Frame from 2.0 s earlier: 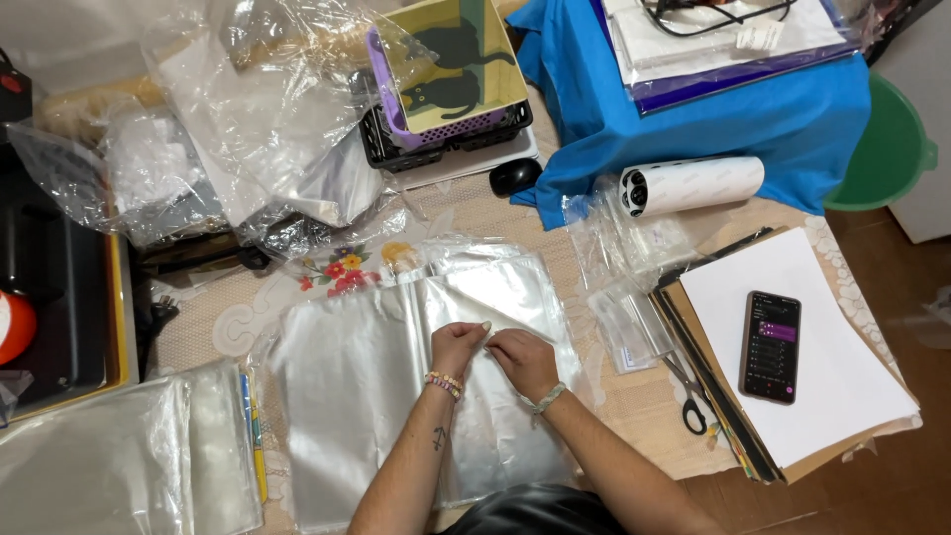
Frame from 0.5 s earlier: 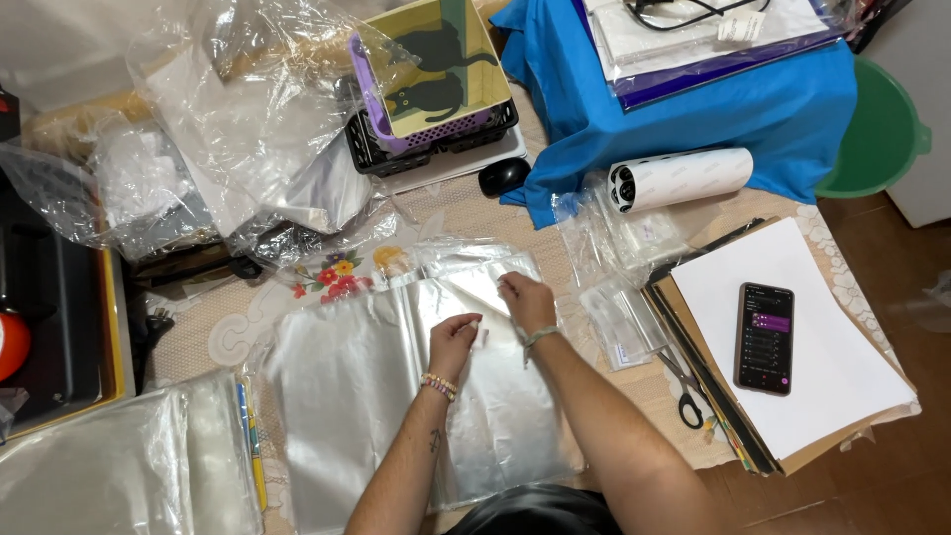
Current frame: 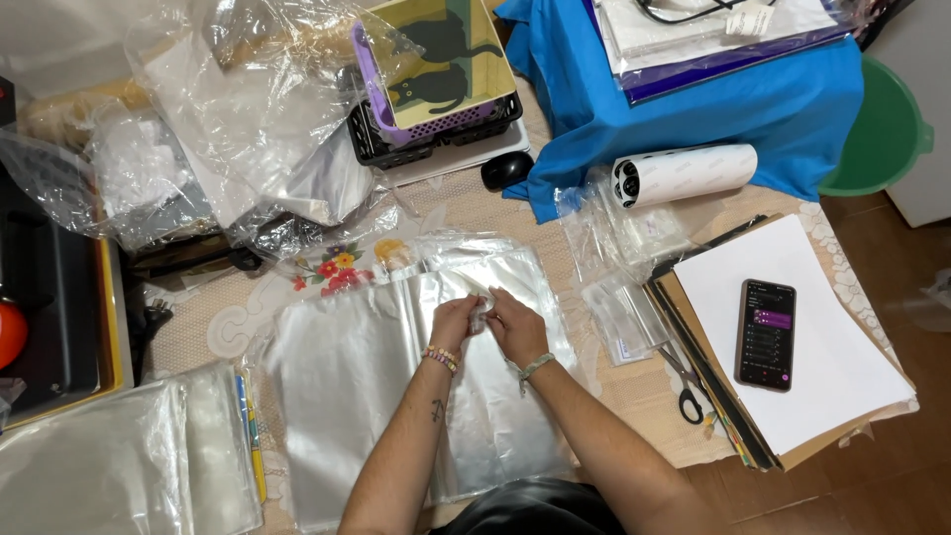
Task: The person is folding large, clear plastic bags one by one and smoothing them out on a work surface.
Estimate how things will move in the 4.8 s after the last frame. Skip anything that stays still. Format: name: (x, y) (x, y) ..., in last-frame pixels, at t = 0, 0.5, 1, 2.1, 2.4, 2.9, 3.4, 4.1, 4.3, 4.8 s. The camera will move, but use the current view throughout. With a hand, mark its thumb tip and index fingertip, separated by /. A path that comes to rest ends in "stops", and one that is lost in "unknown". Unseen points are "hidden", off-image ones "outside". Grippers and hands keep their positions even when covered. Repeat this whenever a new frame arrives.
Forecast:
left hand: (477, 295)/(482, 303) (494, 313)/(486, 312) (486, 312)/(484, 315) (477, 323)/(473, 318) (469, 332)/(453, 304) (478, 332)/(478, 312) (481, 315)/(485, 319) (472, 323)/(471, 324) (465, 325)/(463, 325) (466, 326)/(472, 316)
right hand: (488, 315)/(492, 314) (489, 335)/(507, 294) (511, 316)/(505, 302) (519, 291)/(516, 258) (517, 278)/(514, 261) (514, 277)/(506, 266) (487, 333)/(478, 327) (511, 303)/(512, 266) (514, 294)/(523, 266) (501, 312)/(494, 306)

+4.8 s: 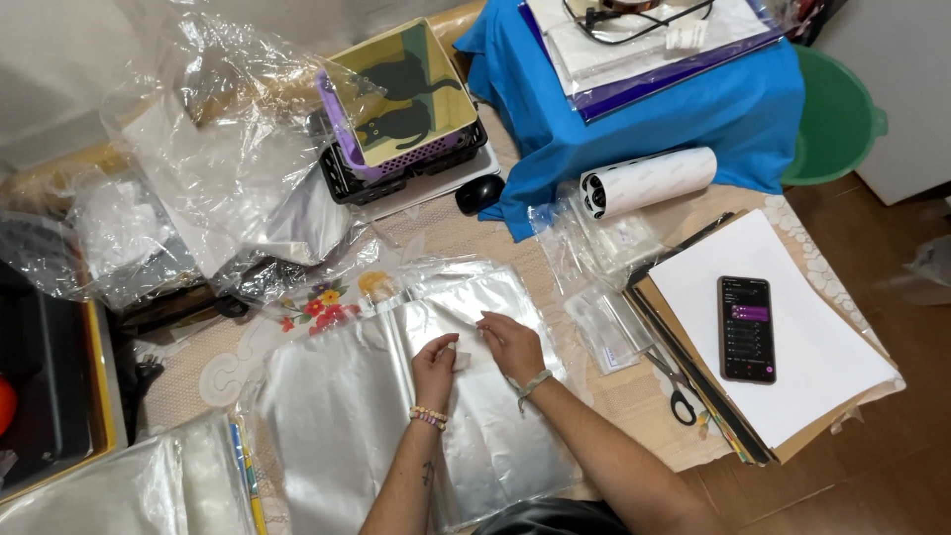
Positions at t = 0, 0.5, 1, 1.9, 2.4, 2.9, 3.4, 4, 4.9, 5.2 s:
left hand: (452, 347)/(457, 336) (462, 342)/(462, 342) (464, 347)/(460, 346) (455, 330)/(463, 334) (462, 342)/(462, 345) (460, 348)/(455, 350) (458, 350)/(438, 333) (450, 329)/(462, 333) (448, 347)/(427, 331) (451, 331)/(458, 332)
right hand: (484, 329)/(477, 324) (470, 371)/(466, 352) (475, 357)/(481, 318) (494, 333)/(489, 327) (489, 333)/(492, 308) (490, 319)/(487, 278) (498, 298)/(497, 286) (478, 349)/(471, 343) (496, 319)/(522, 274) (487, 336)/(484, 312)

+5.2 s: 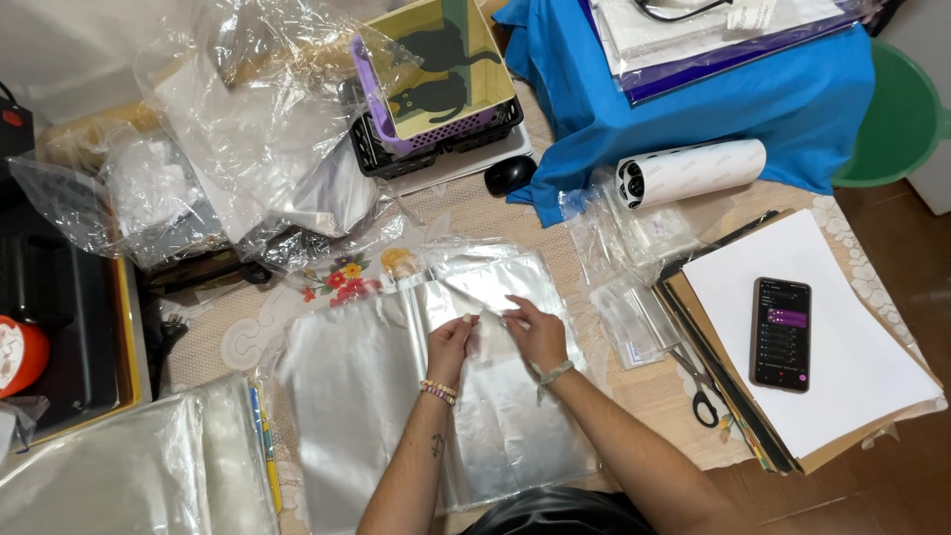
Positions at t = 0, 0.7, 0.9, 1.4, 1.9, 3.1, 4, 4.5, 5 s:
left hand: (470, 314)/(476, 316) (475, 328)/(468, 329) (472, 331)/(449, 313) (473, 311)/(482, 321) (483, 326)/(481, 328) (472, 321)/(461, 310) (460, 328)/(442, 306) (474, 323)/(477, 310) (477, 325)/(475, 326)
right hand: (506, 322)/(504, 297) (515, 306)/(521, 268) (511, 309)/(526, 265) (508, 325)/(502, 321) (504, 339)/(500, 336) (519, 323)/(514, 305) (508, 309)/(523, 267) (507, 317)/(502, 309) (509, 305)/(514, 280)

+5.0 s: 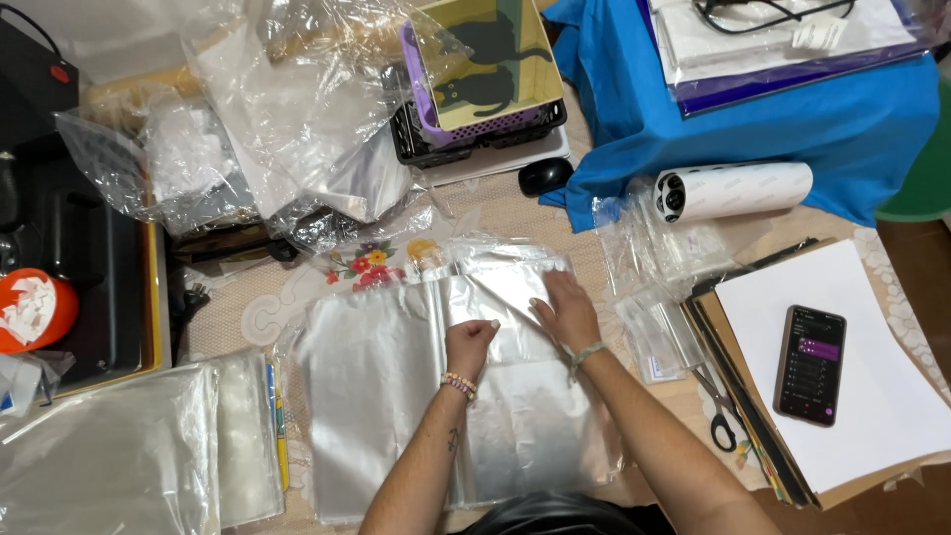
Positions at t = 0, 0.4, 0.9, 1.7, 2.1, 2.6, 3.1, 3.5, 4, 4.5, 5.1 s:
left hand: (498, 322)/(495, 324) (496, 321)/(490, 318) (494, 305)/(504, 312) (498, 325)/(491, 320) (501, 325)/(501, 307) (500, 320)/(502, 323) (515, 327)/(510, 332) (517, 311)/(508, 319) (517, 308)/(509, 316) (521, 308)/(507, 316) (511, 317)/(507, 319)
right hand: (533, 305)/(541, 281) (538, 305)/(536, 275) (526, 328)/(524, 309) (537, 303)/(547, 263) (531, 310)/(542, 272) (518, 343)/(513, 331) (537, 326)/(541, 294) (542, 299)/(539, 284) (557, 286)/(551, 279) (532, 322)/(533, 294) (552, 294)/(552, 289)

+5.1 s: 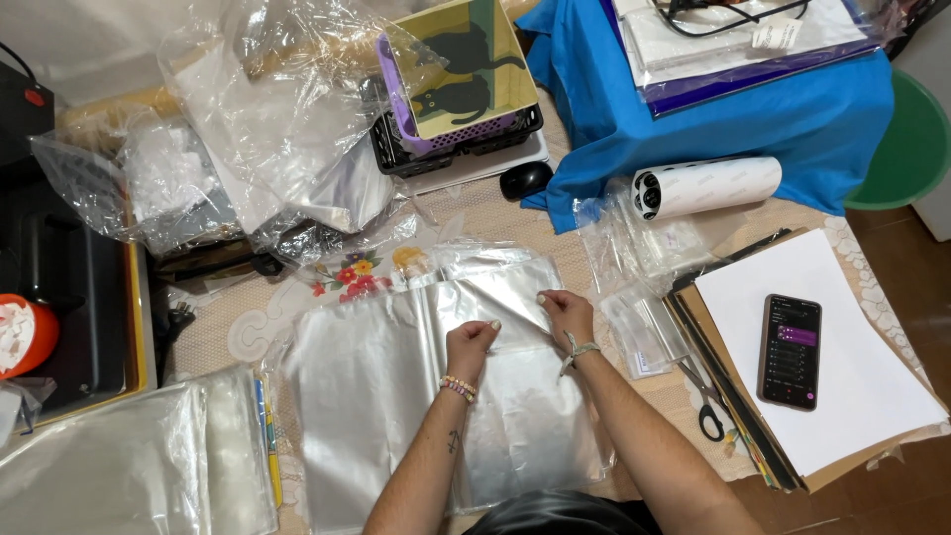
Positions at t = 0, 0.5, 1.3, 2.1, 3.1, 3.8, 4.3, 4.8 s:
left hand: (500, 322)/(496, 325) (498, 310)/(502, 316) (495, 331)/(470, 298) (506, 311)/(506, 316) (481, 337)/(464, 325) (496, 306)/(502, 318) (493, 322)/(488, 325) (485, 325)/(472, 309)
right hand: (540, 299)/(540, 294) (524, 329)/(526, 324) (537, 283)/(550, 251) (519, 324)/(520, 320) (536, 301)/(542, 289) (530, 335)/(528, 330) (536, 310)/(535, 298) (525, 324)/(528, 301)

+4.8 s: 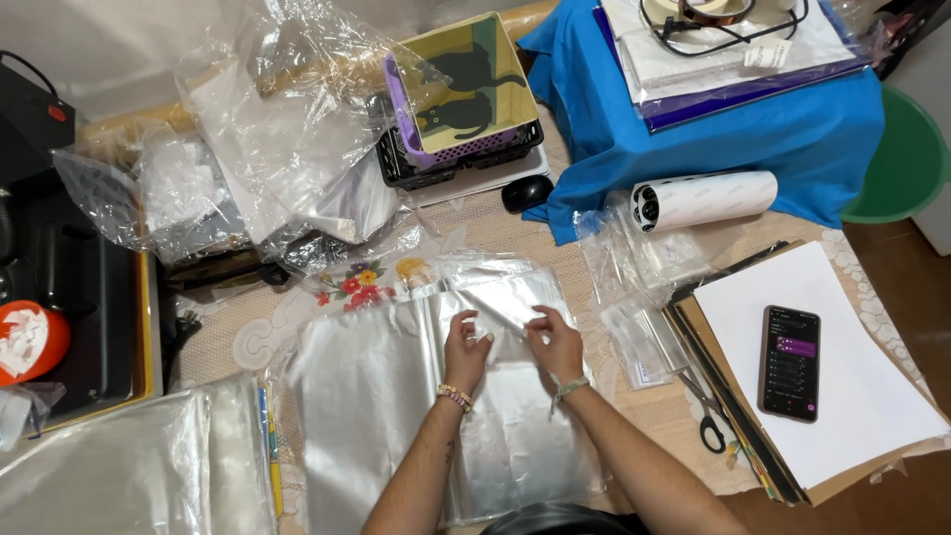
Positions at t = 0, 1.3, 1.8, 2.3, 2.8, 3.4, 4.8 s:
left hand: (487, 335)/(475, 319) (483, 338)/(478, 341) (483, 339)/(478, 325) (492, 331)/(492, 331) (488, 339)/(481, 342) (488, 335)/(480, 340) (493, 327)/(491, 325)
right hand: (527, 334)/(530, 311) (529, 320)/(547, 293) (518, 334)/(516, 327) (511, 349)/(509, 346) (543, 308)/(550, 290) (526, 323)/(525, 287) (507, 352)/(505, 345)

